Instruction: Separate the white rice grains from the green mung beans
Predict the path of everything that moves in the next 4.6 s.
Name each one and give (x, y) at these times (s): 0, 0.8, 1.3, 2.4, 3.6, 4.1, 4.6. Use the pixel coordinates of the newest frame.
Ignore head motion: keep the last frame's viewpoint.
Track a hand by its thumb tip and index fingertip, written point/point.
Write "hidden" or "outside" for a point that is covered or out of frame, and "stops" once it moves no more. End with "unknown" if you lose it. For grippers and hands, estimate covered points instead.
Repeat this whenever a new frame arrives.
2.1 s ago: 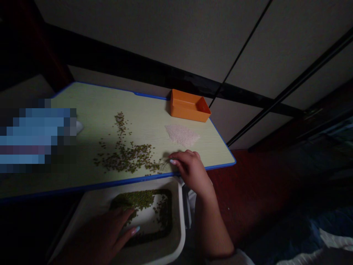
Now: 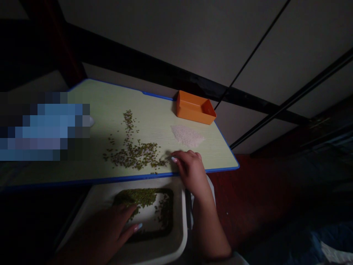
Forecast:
small clear plastic scoop: (167, 159) (165, 161) (164, 162) (174, 159) (173, 161) (163, 169) (163, 168)
left hand: (134, 223)/(138, 212) (133, 223)/(138, 212) (135, 223)/(140, 212) (133, 222)/(138, 212) (126, 225)/(131, 213) stops
right hand: (173, 160)/(167, 158) (173, 162)/(165, 161) (170, 162)/(164, 162) (182, 159)/(178, 160) (178, 162)/(183, 167) (159, 175)/(163, 177) (159, 176)/(163, 174)

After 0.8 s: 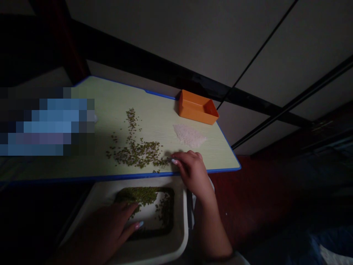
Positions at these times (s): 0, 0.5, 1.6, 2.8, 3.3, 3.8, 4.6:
small clear plastic scoop: (167, 160) (166, 161) (176, 158) (175, 160) (165, 168) (165, 167) (176, 157)
left hand: (134, 221)/(139, 210) (136, 221)/(141, 210) (134, 220)/(139, 210) (127, 222)/(132, 211) stops
right hand: (175, 161)/(167, 160) (172, 162)/(166, 161) (184, 158)/(180, 160) (180, 161)/(185, 166) (161, 174)/(165, 176) (161, 175)/(164, 173) (181, 157)/(180, 162)

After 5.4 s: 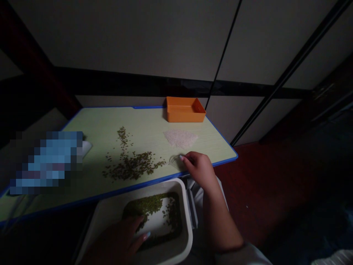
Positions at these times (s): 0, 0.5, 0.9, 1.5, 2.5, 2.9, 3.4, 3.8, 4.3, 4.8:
small clear plastic scoop: (175, 160) (171, 163) (172, 164) (174, 159) (175, 157) (180, 155) (176, 157) (175, 156) (171, 158) (172, 161)
right hand: (180, 158)/(181, 165) (176, 161)/(177, 167) (177, 163)/(179, 170) (180, 157)/(180, 162) (181, 155)/(181, 159) (186, 154)/(186, 159) (181, 155)/(181, 160) (180, 154)/(181, 159) (177, 156)/(177, 163) (177, 159)/(178, 166)

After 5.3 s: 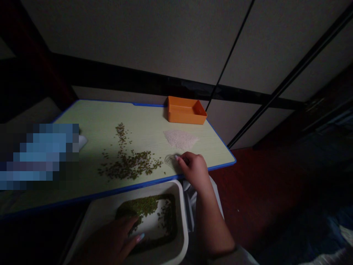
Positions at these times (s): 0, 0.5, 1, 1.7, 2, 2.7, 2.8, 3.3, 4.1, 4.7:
small clear plastic scoop: (170, 160) (167, 157) (175, 146) (157, 163) (164, 161) (172, 165) (170, 165) stops
right hand: (176, 158)/(177, 164) (172, 156)/(173, 160) (181, 145)/(182, 149) (162, 160)/(162, 165) (172, 160)/(171, 164) (179, 162)/(175, 168) (177, 161)/(174, 166) (174, 163)/(170, 168) stops

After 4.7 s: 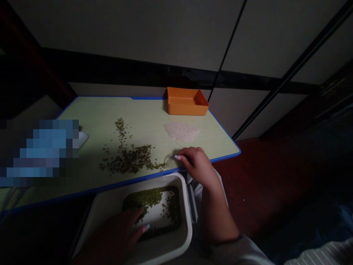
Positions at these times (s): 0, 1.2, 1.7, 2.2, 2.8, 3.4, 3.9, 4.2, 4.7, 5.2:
small clear plastic scoop: (170, 159) (173, 155) (179, 143) (154, 154) (171, 160) (168, 161) (163, 166) (164, 162) (171, 158) (177, 153)
right hand: (175, 157)/(173, 160) (179, 153)/(176, 156) (185, 142)/(183, 145) (158, 152)/(158, 156) (177, 157)/(177, 164) (173, 159)/(174, 165) (169, 163)/(172, 171) (169, 160)/(172, 168) (177, 156)/(179, 165) (184, 150)/(185, 157)

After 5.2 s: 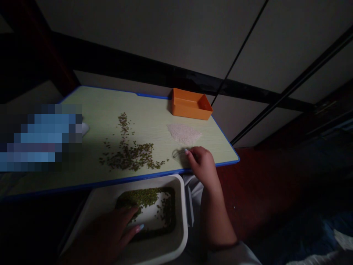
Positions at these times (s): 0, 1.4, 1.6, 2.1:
small clear plastic scoop: (178, 155) (177, 157) (174, 154) (169, 155)
right hand: (185, 152)/(185, 159) (183, 152)/(186, 162) (180, 149)/(182, 158) (175, 150)/(182, 158)

